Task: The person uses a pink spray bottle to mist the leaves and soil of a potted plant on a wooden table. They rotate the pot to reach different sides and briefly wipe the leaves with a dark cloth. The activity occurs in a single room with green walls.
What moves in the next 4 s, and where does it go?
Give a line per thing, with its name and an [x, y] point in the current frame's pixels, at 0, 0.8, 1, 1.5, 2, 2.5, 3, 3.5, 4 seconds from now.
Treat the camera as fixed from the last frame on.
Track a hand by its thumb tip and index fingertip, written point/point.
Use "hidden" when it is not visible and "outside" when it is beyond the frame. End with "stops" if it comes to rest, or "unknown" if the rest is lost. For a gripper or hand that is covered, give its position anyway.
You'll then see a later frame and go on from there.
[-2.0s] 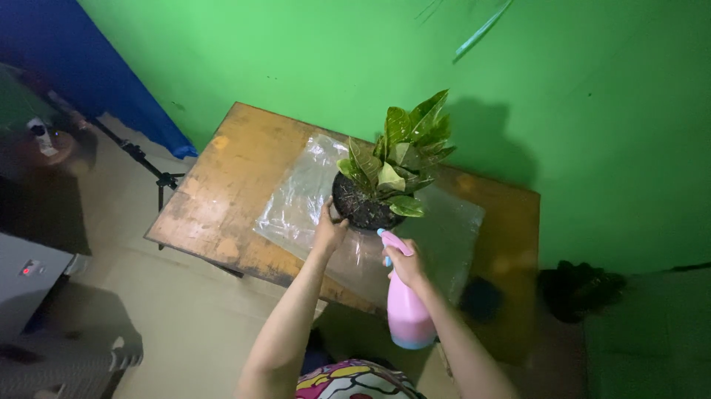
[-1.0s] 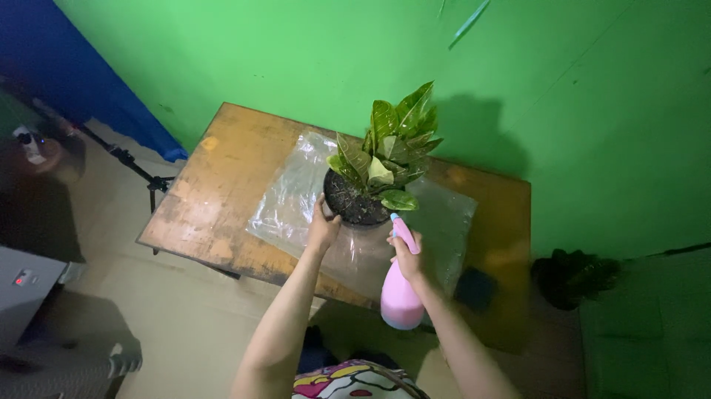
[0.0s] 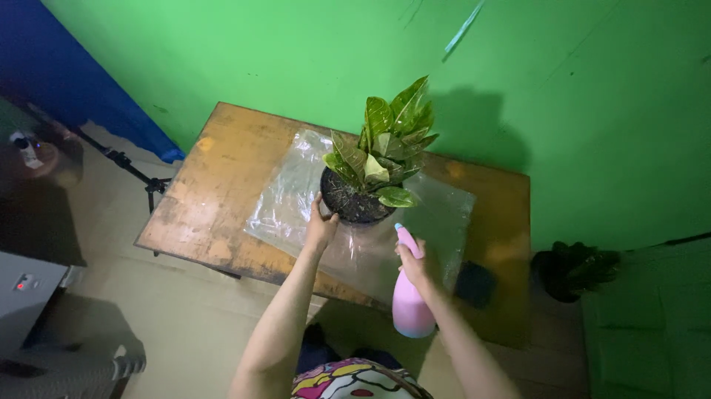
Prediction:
pink spray bottle: [412, 289] [411, 291] [409, 294] [409, 288] [418, 280] [422, 278] [425, 281] [423, 279] [418, 283]
left hand: [338, 215]/[321, 193] [338, 216]/[322, 193] [337, 215]/[321, 194] [344, 221]/[329, 205] [364, 217]/[377, 184] [361, 212]/[374, 178] [367, 214]/[374, 180] [367, 213]/[375, 179] [365, 215]/[376, 188]
right hand: [400, 248]/[399, 250] [398, 245]/[403, 244] [394, 248]/[398, 247] [401, 243]/[402, 244] [408, 235]/[408, 239] stops

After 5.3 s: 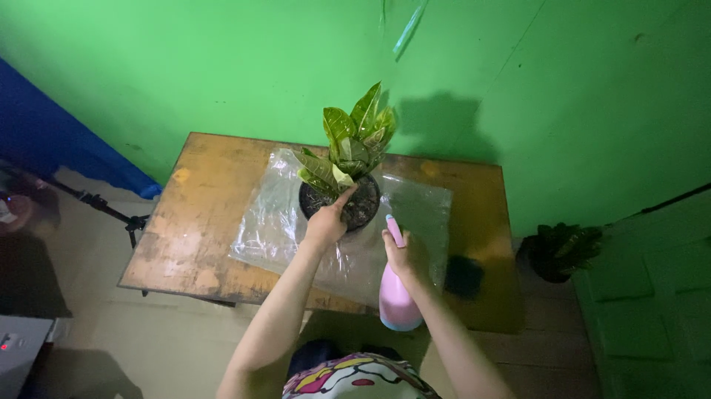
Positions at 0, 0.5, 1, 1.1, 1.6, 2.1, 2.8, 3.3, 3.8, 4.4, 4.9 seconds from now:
pink spray bottle: [398, 282] [399, 284] [399, 279] [400, 282] [399, 281] [399, 282] [397, 291] [408, 252] [418, 255] stops
left hand: [341, 220]/[355, 188] [342, 222]/[354, 190] [343, 222]/[354, 190] [344, 221]/[353, 190] [344, 218]/[353, 189] [342, 223]/[353, 189] [344, 220]/[352, 191] [383, 267]/[390, 246] [414, 277]/[411, 244] [387, 262]/[376, 229] [346, 236]/[344, 209]
right hand: [386, 233]/[392, 245] [382, 233]/[390, 245] [385, 229]/[390, 240] [386, 230]/[391, 241] [382, 234]/[390, 239] [383, 236]/[388, 246] [377, 248]/[384, 255] [397, 234]/[411, 226] [403, 254]/[412, 235] [421, 237]/[433, 214] [378, 222]/[384, 200]

